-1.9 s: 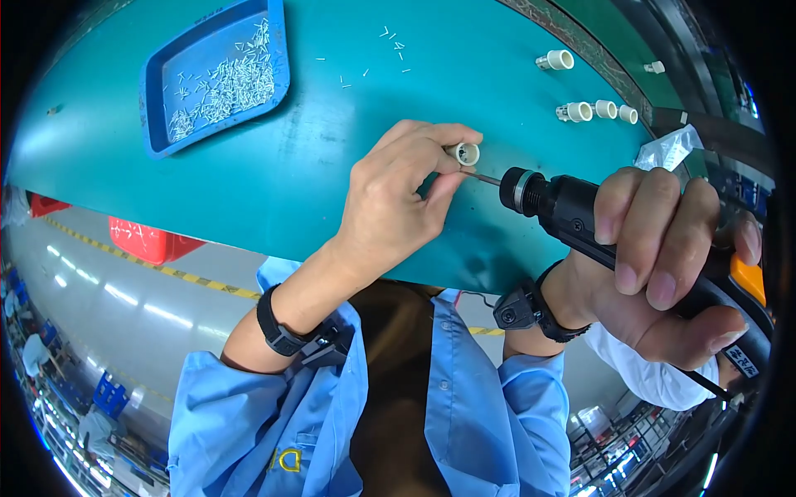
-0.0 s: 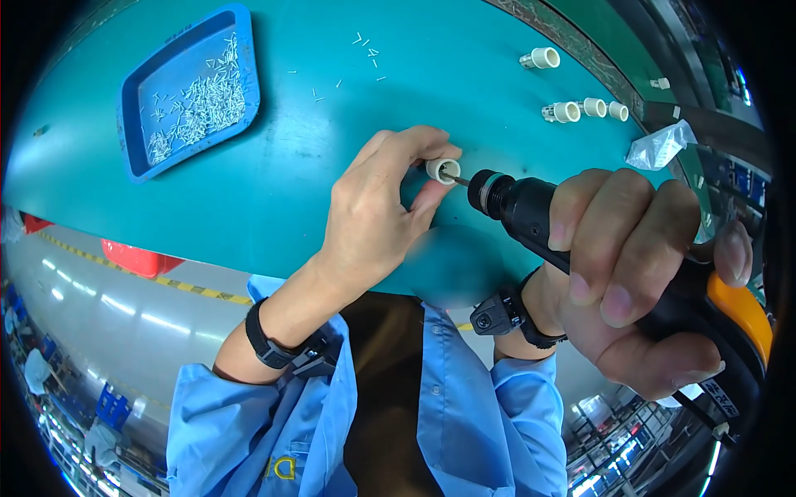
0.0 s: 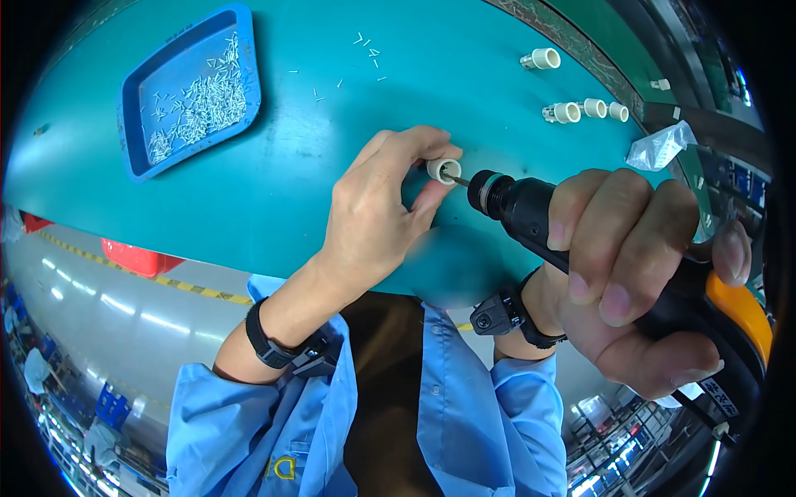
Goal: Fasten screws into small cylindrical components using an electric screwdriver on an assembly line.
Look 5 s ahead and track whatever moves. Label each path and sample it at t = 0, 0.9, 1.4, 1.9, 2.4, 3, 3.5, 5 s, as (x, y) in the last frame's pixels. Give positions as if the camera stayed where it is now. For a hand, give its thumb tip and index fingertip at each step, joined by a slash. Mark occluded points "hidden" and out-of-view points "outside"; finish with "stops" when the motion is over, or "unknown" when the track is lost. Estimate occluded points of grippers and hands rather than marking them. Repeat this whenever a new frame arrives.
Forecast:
black and orange electric screwdriver: (628, 267) (727, 353) (701, 264) (694, 275) (692, 255) (681, 280) (673, 251) (686, 326)
cream cylindrical component: (445, 170) (449, 169) outside outside stops
cream cylindrical component: hidden outside outside outside outside (395, 158) (433, 160) hidden
left hand: (447, 179)/(444, 139) (449, 179)/(451, 149) outside outside outside (400, 173)/(408, 150) (428, 170)/(440, 150) (455, 185)/(479, 171)

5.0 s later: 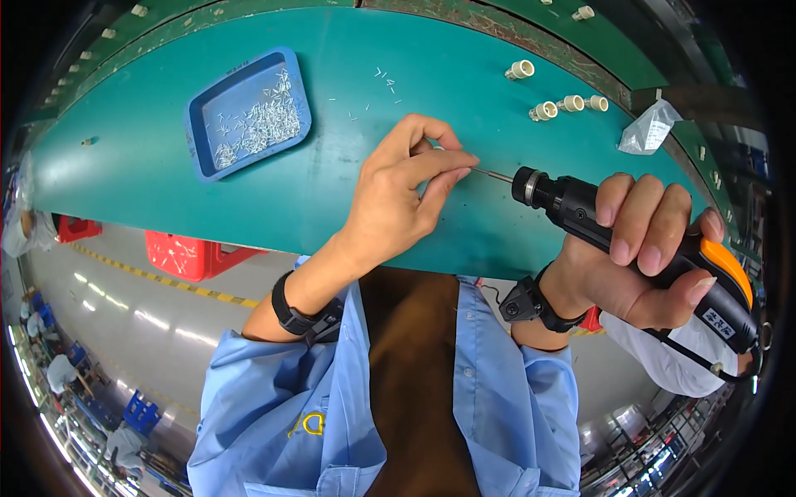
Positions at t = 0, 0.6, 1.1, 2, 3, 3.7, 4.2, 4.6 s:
black and orange electric screwdriver: (637, 244) (642, 288) (644, 291) (602, 186) (565, 155) (522, 75) (635, 186) (620, 203)
cream cylindrical component: hidden hidden (436, 157) (442, 162) (448, 161) (454, 165) (445, 162) (445, 162)
left hand: (457, 178)/(472, 164) (454, 200)/(454, 191) (449, 175)/(443, 141) (439, 170)/(445, 149) (451, 171)/(449, 152) (456, 176)/(453, 153) (440, 152)/(441, 112) (438, 161)/(444, 148)
right hand: (702, 312)/(713, 230) (663, 364)/(703, 255) (680, 363)/(721, 255) (620, 208)/(597, 84) (554, 141)/(541, 75) (508, 53)/(484, 8) (721, 228)/(726, 119) (697, 269)/(697, 147)

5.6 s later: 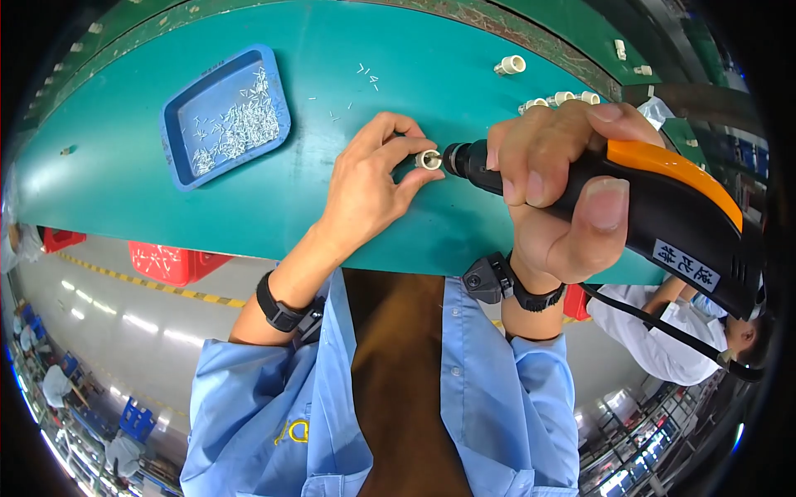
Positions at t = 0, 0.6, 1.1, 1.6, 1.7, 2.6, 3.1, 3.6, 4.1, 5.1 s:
black and orange electric screwdriver: (603, 199) (576, 155) (715, 308) (665, 288) (667, 280) (661, 267) (651, 280) (553, 73) (611, 135) (644, 258)
cream cylindrical component: (429, 160) (425, 159) (442, 161) outside outside outside stops
cream cylindrical component: hidden hidden outside outside outside (452, 125) (440, 156) stops
left hand: (435, 176)/(427, 149) (436, 171)/(426, 146) (434, 171)/(436, 142) outside outside (443, 135)/(457, 118) (427, 185)/(436, 132) (362, 142)/(354, 113) (403, 129)/(395, 97) (453, 175)/(440, 144)
right hand: (626, 218)/(600, 89) (491, 130)/(511, 67) unknown

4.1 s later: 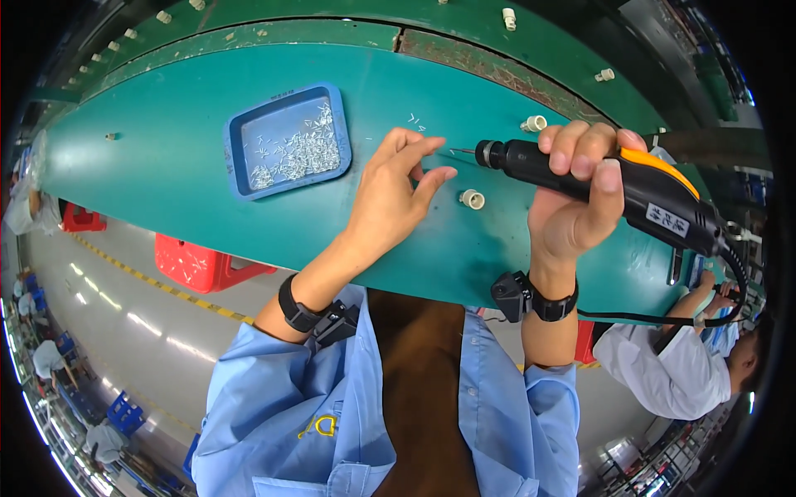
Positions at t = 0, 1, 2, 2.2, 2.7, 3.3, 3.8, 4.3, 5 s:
black and orange electric screwdriver: (603, 184) (625, 270) (602, 235) (599, 233) (592, 223) (630, 211) (560, 105) (611, 186) (611, 203)
left hand: (444, 173)/(439, 146) (482, 215)/(473, 189) (468, 209)/(467, 189) (468, 210)/(468, 190) (468, 209)/(468, 190) (471, 213)/(474, 193) (473, 219)/(476, 196) (464, 173)/(457, 147) (448, 158)/(454, 149)
right hand: (609, 173)/(620, 125) (652, 306)/(671, 230) (590, 233)/(617, 171) (589, 237)/(611, 169) (554, 197)/(573, 147) (682, 225)/(692, 154) (532, 69)/(545, 38) (632, 174)/(637, 129) (633, 206)/(643, 154)

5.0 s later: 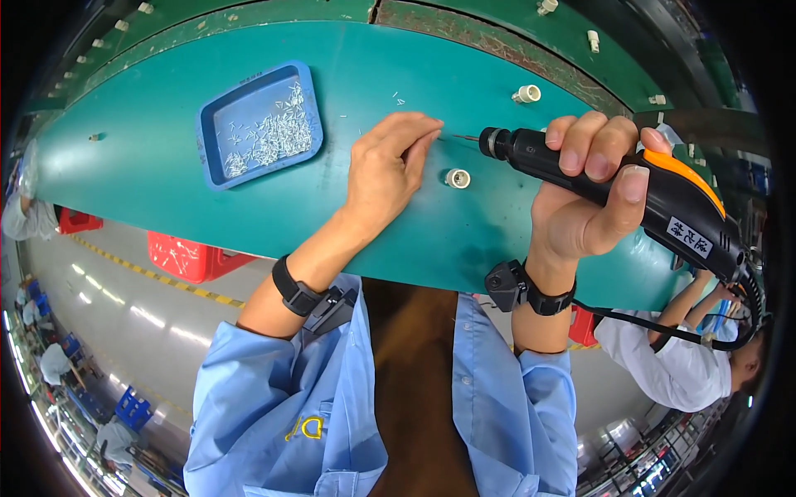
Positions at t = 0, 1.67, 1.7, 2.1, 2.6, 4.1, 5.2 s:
black and orange electric screwdriver: (616, 184) (631, 262) (628, 259) (613, 218) (607, 198) (674, 304) (658, 349)
cream cylindrical component: (458, 179) (458, 179) (458, 179) (458, 178) (460, 178) hidden (590, 31)
cream cylindrical component: hidden hidden hidden hidden hidden (552, 11) (590, 153)
left hand: (431, 134)/(437, 124) (466, 186)/(461, 163) (468, 187)/(462, 164) (464, 192)/(457, 169) (465, 190)/(459, 167) (549, 19)/(548, 2) (564, 162)/(580, 156)
right hand: (642, 189)/(653, 128) (665, 299)/(696, 209) (664, 301)/(696, 210) (607, 216)/(614, 125) (588, 187)/(597, 117) (663, 295)/(678, 273) (656, 338)/(676, 308)

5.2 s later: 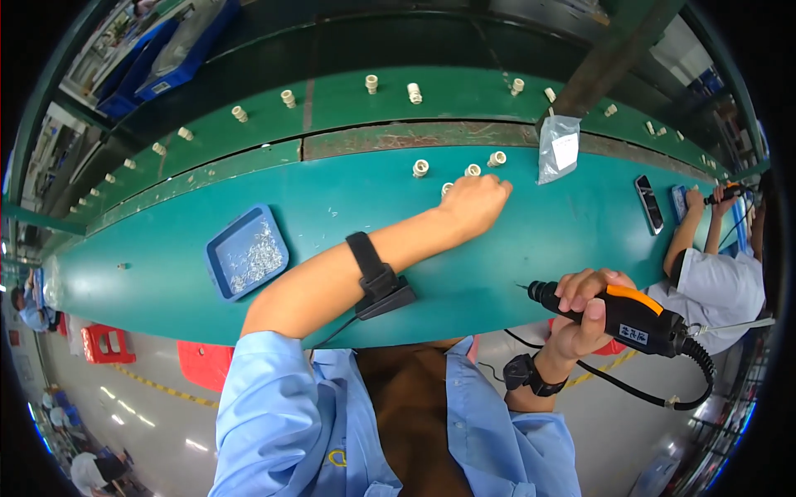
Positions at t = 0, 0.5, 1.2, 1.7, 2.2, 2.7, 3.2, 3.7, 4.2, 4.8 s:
black and orange electric screwdriver: (609, 314) (611, 306) (596, 283) (587, 290) (452, 221) (458, 227) (458, 265) (469, 268) (480, 275) (560, 278)
cream cylindrical component: (502, 186) (497, 193) (489, 204) stops
cream cylindrical component: (289, 98) (289, 98) (317, 87) (390, 208) (395, 271) (389, 267) stops
left hand: (484, 206)/(497, 194) (504, 213)/(509, 183) (323, 98)/(323, 89) (395, 217)/(401, 200) (396, 279)/(398, 263) (383, 269)/(371, 242) (384, 267)/(383, 258) (388, 280)/(389, 273) (390, 284)/(392, 279) (383, 289)/(384, 289)
right hand: (597, 305)/(612, 268) (600, 295)/(617, 261) (593, 273)/(600, 242) (586, 278)/(594, 239) (444, 207)/(435, 163) (471, 207)/(457, 157) (521, 291)/(494, 217) (546, 290)/(511, 217) (548, 321)/(525, 234) (518, 342)/(519, 256)

